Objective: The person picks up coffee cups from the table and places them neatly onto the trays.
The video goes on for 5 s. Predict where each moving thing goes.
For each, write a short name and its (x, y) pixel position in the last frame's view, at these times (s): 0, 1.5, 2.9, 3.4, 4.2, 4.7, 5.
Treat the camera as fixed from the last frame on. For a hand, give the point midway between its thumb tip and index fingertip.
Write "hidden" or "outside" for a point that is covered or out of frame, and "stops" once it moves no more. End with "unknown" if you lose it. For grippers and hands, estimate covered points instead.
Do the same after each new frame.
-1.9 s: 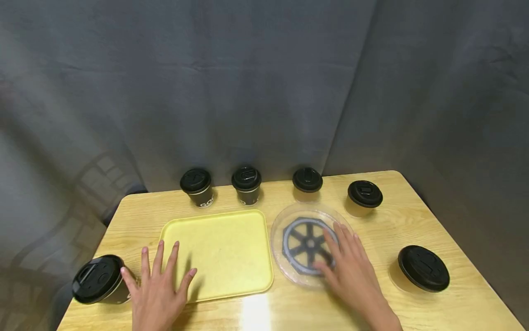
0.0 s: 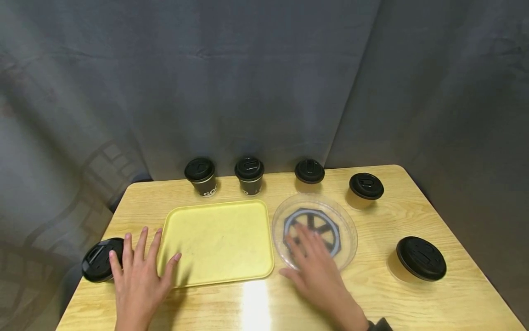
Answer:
left hand: (170, 245) (153, 243) (138, 247) (134, 247) (131, 248) stops
right hand: (286, 255) (263, 265) (253, 273) (252, 274) (256, 277) (260, 280) (265, 282)

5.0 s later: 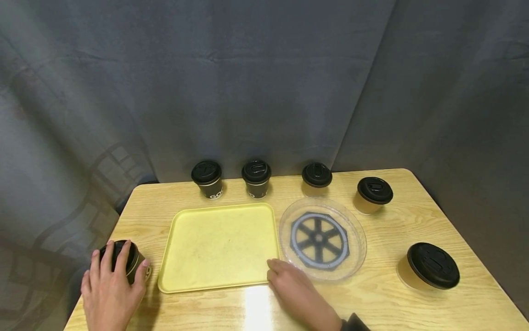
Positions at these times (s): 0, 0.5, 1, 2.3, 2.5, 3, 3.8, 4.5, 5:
black coffee cup with lid: (122, 262) (124, 262) (124, 262) (132, 243) (136, 239) (144, 230) (167, 222) (185, 219) (191, 218)
left hand: (135, 253) (131, 253) (133, 255) (139, 237) (144, 233) (154, 224) (175, 216) (193, 213) (200, 214)

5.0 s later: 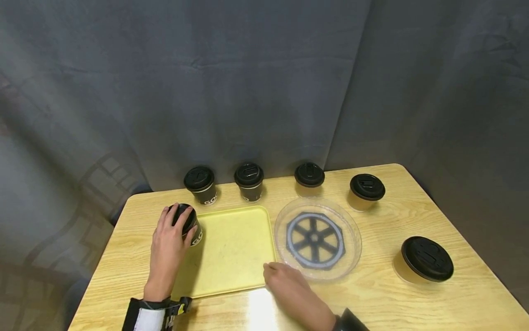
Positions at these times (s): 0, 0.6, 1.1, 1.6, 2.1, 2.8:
left hand: (193, 220) (196, 221) (197, 219) (202, 188) (206, 176) (209, 174)

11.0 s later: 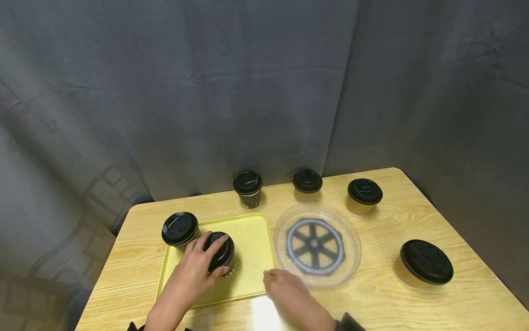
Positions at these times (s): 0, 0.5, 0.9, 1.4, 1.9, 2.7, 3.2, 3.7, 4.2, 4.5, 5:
left hand: (229, 255) (229, 256) (227, 256) (206, 265) (199, 275) (198, 287) (201, 294) stops
right hand: (269, 292) (269, 292) (268, 292) (269, 291) (269, 290) (270, 291) (270, 291) (273, 291) (268, 288) (263, 266) (255, 222)

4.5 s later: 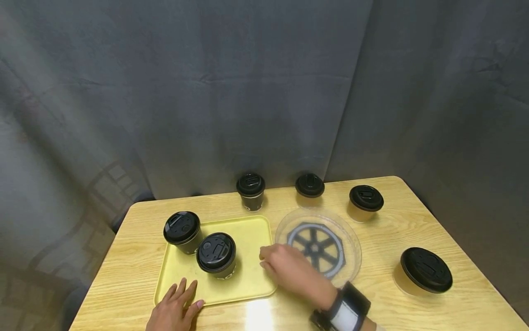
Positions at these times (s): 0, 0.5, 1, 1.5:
right hand: (264, 268) (257, 224) (252, 205) (243, 192)

